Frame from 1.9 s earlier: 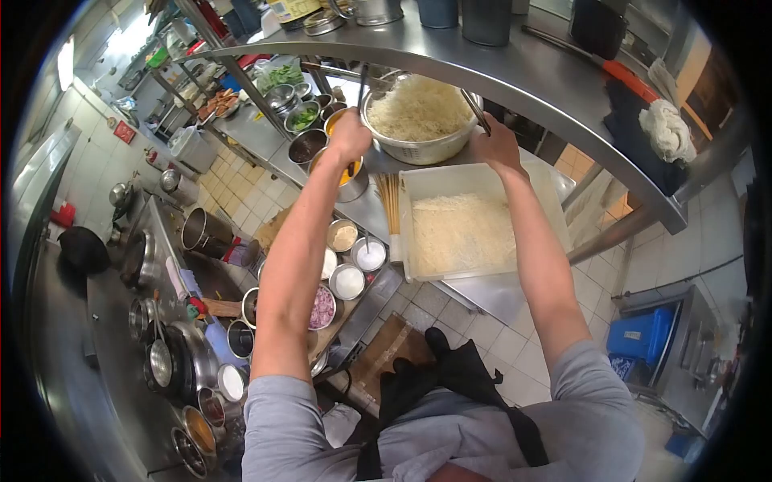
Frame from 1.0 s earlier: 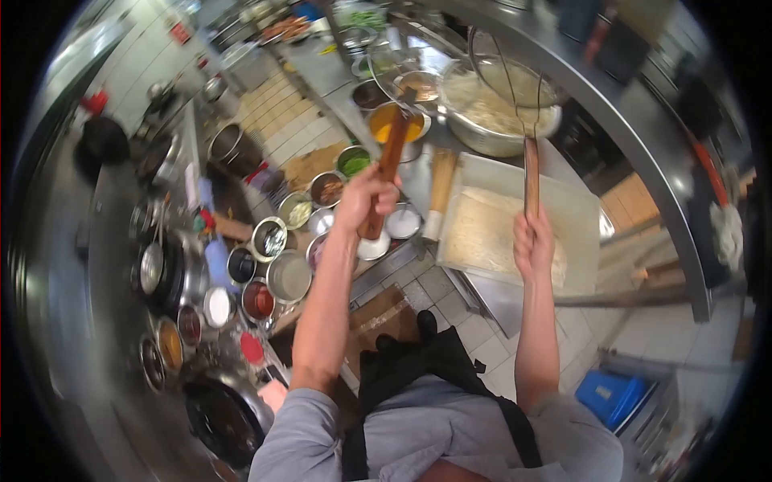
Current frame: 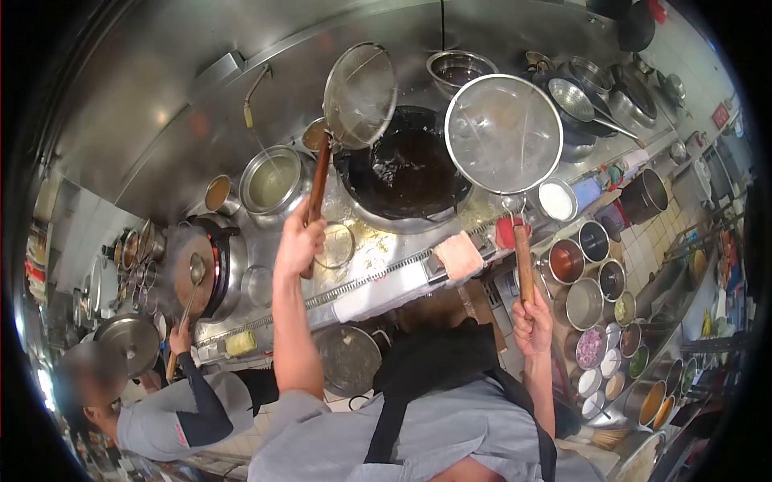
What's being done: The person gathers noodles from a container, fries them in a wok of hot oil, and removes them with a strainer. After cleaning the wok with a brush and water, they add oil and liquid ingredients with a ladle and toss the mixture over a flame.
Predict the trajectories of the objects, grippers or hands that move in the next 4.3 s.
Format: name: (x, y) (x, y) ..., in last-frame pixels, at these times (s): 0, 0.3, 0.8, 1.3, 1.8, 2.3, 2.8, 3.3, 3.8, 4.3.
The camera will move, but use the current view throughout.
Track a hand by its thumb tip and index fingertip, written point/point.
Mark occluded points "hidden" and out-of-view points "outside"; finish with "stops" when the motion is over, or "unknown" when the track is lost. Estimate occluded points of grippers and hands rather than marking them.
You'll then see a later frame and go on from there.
wire basket strainer with dark wooden handle: (358, 99) (364, 66) (348, 77) (294, 102) (276, 190) (289, 236) (284, 237) (293, 232) (319, 244) (329, 246)
flat fine-mesh skimmer with wooden handle: (503, 136) (496, 117) (442, 65) (385, 57) (300, 179) (309, 221) (317, 246) (311, 242) (438, 122) (395, 178)
left hand: (325, 224)/(319, 195) (336, 137)/(331, 114) (335, 100)/(332, 93) (308, 155)/(302, 146) (310, 278)/(290, 262) (318, 326)/(301, 309) (318, 331)/(308, 315) (324, 329)/(311, 312) (354, 324)/(350, 317) (360, 323)/(359, 315)
right hand: (529, 305)/(527, 278) (533, 257)/(530, 238) (505, 142)/(503, 124) (462, 117)/(455, 100) (407, 232)/(397, 213) (396, 280)/(391, 259) (404, 291)/(396, 272) (400, 291)/(393, 270) (495, 182)/(495, 165) (463, 222)/(462, 221)

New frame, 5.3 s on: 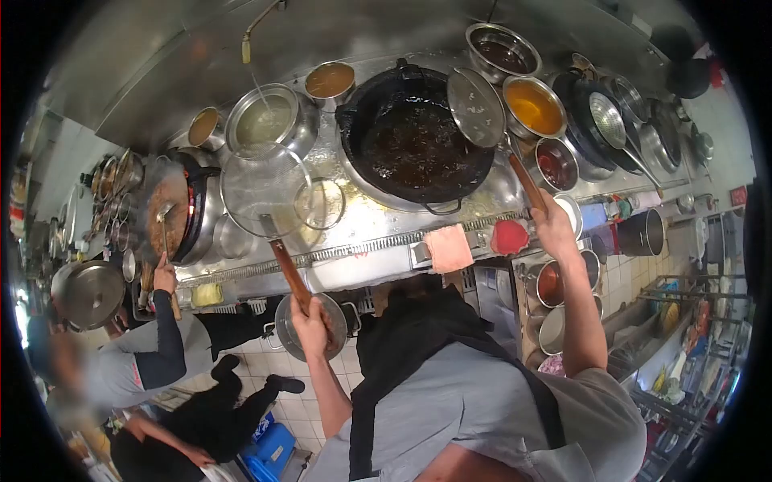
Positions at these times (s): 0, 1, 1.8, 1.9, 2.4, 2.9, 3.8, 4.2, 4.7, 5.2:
wire basket strainer with dark wooden handle: (265, 195) (315, 204) stops
flat fine-mesh skimmer with wooden handle: (476, 108) hidden (329, 343) (322, 388) (401, 309) hidden hidden hidden hidden hidden
left hand: (316, 298)/(308, 291) (354, 301)/(352, 306) (365, 409)/(368, 413) (372, 422)/(375, 426) (366, 409)/(361, 407) (351, 337)/(350, 331) (390, 358)/(385, 360) (446, 352)/(445, 350) (503, 392)/(503, 388) (494, 429)/(496, 423)
right hand: (537, 210)/(539, 190) (492, 86)/(489, 76) (466, 370)/(449, 356) (444, 381)/(426, 368) (413, 324)/(413, 322) (355, 292)/(357, 299) (428, 336)/(429, 342) (486, 366)/(487, 358) outside outside

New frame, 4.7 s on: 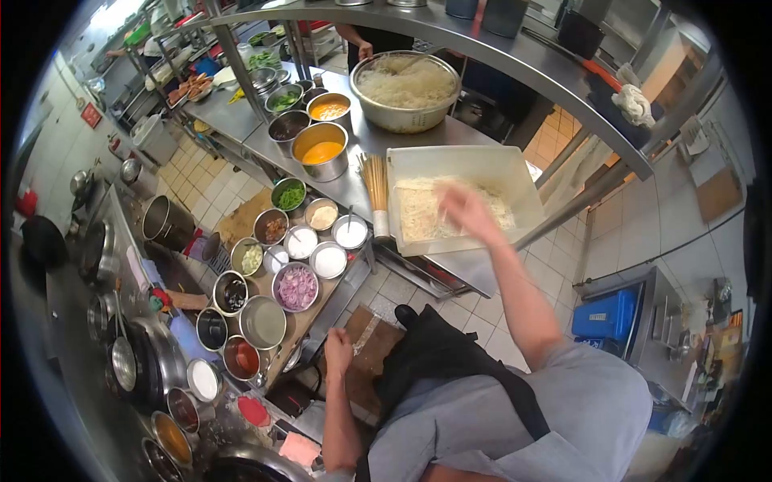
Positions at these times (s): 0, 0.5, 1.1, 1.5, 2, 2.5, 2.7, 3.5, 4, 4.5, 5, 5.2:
long steel ladle with wooden grip: hidden (365, 54) (365, 54) (365, 54) (390, 60) (417, 79) (412, 106) (225, 427) (226, 427) (239, 423) stops
light grey towel: hidden (320, 419) (320, 419) (320, 419) (320, 419) (320, 419) (320, 419) hidden hidden hidden (321, 436) (318, 423)
left hand: (344, 333)/(342, 332) (384, 298)/(378, 296) (377, 388)/(380, 387) (380, 379)/(383, 376) (381, 383)/(385, 382) (382, 385)/(386, 388) (375, 381)/(379, 382) (352, 437)/(355, 436) (321, 453)/(314, 454) (307, 450)/(290, 449) (314, 433)/(314, 425) (319, 426)/(320, 418)
right hand: (442, 203)/(436, 196) (468, 62)/(471, 53) (465, 62)/(465, 55) (463, 61)/(463, 54) (460, 57)/(460, 52) (461, 74)/(456, 68) (462, 81)/(459, 78) (264, 430)/(273, 419) (250, 428)/(242, 418) (310, 414)/(317, 418) (311, 432)/(318, 431) (330, 425)/(328, 424)

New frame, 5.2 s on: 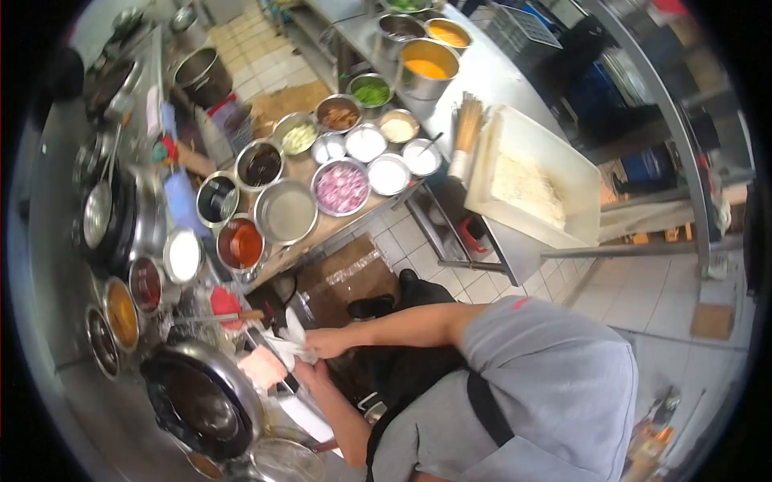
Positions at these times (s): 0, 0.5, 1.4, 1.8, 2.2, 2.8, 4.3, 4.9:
black two-handled wok: (197, 404) (197, 404) (197, 404) (197, 404) (197, 404) (197, 410) (111, 396) (98, 384)
bunched white cloth: (719, 213) (719, 213) hidden (402, 265) (263, 415) (237, 408) (102, 427) (71, 408)
light grey towel: (292, 343) hidden hidden (303, 424) hidden hidden hidden hidden
left hand: (293, 348)/(297, 340) (440, 194)/(435, 195) (744, 206)/(741, 177) (416, 265)/(407, 247) (251, 428)/(251, 412) (227, 404)/(228, 404) (97, 418)/(104, 421) (70, 402)/(75, 410)
right hand: (313, 354)/(310, 352) (545, 207)/(531, 213) (486, 257)/(480, 258) (422, 279)/(420, 282) (308, 302)/(306, 302) (271, 334)/(271, 329) (218, 327)/(221, 327) (232, 323)/(234, 320)

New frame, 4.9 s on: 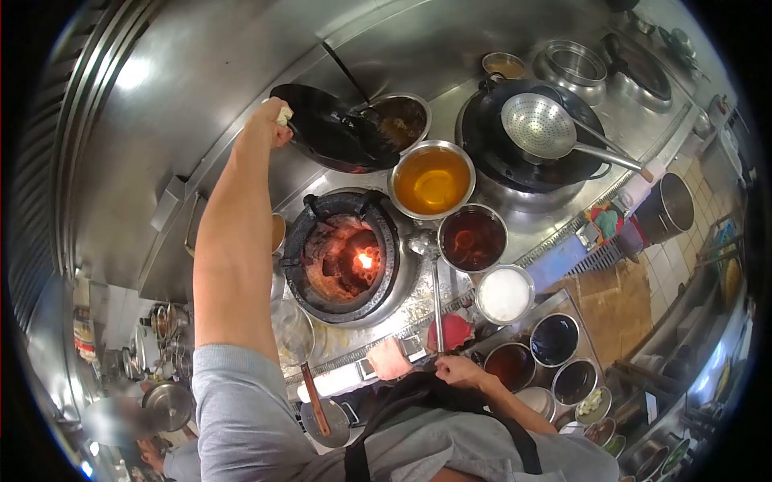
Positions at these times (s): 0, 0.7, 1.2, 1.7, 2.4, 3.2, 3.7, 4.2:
wire basket strainer with dark wooden handle: (292, 335) (292, 335) (292, 335) (292, 335) (292, 335) (292, 335) (288, 334) (273, 349)
long steel ladle with wooden grip: (434, 287) (442, 288) (416, 269) (272, 221) (276, 278) (242, 272) (258, 289) (253, 290)
black two-handled wok: (335, 128) (312, 204) (323, 306) (331, 271) stops
bunched white cloth: (282, 114) (261, 261) (291, 361) (336, 340) (292, 410) (295, 425) (305, 421) (304, 424)
left hand: (291, 110)/(284, 119) (264, 251)/(265, 253) (296, 358)/(295, 358) (340, 336)/(340, 334) (295, 406)/(299, 403) (296, 420)/(301, 420) (297, 416)/(311, 411) (306, 418)/(309, 416)
right hand: (436, 375)/(438, 366) (430, 375)/(443, 375) (392, 374)/(400, 370) (277, 274)/(280, 266) (261, 311)/(266, 307) (250, 312)/(255, 312) (261, 325)/(263, 325) (247, 320)/(250, 321)

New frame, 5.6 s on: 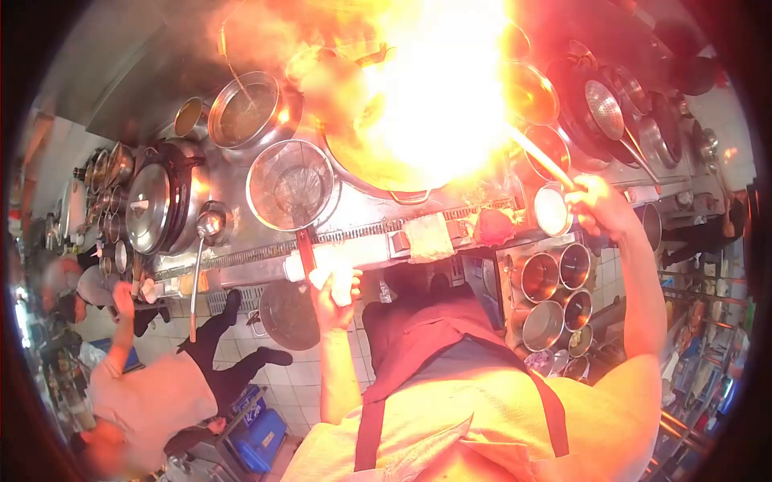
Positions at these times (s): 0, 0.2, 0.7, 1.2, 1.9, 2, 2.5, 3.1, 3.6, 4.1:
long steel ladle with wooden grip: (526, 146) (497, 177) (493, 147) (529, 178) (469, 177) (469, 164) (428, 107) (244, 129) (223, 106) (239, 92)
black two-handled wok: (404, 133) (404, 133) (396, 124) (430, 142) (391, 145) (387, 145) (397, 128) (388, 123) stops
bunched white cloth: (337, 283) (360, 282) (394, 194) (434, 229) (423, 253) (422, 253) (403, 200) (330, 297) (263, 308) (270, 305)
left hand: (329, 273)/(344, 267) (351, 268)/(370, 267) (404, 182)/(406, 190) (438, 218)/(441, 224) (425, 250)/(440, 249) (424, 247)/(439, 244) (413, 193)/(414, 196) (335, 286)/(341, 285) (261, 296)/(269, 295) (272, 292)/(279, 293)
right hand: (570, 197)/(573, 199) (551, 236)/(553, 238) (504, 247)/(510, 223) (548, 269)/(553, 251) (564, 274)/(571, 248) (564, 267)/(570, 243) (479, 216)/(476, 205) (263, 148)/(264, 151) (271, 140)/(273, 129) (265, 98)/(260, 109)

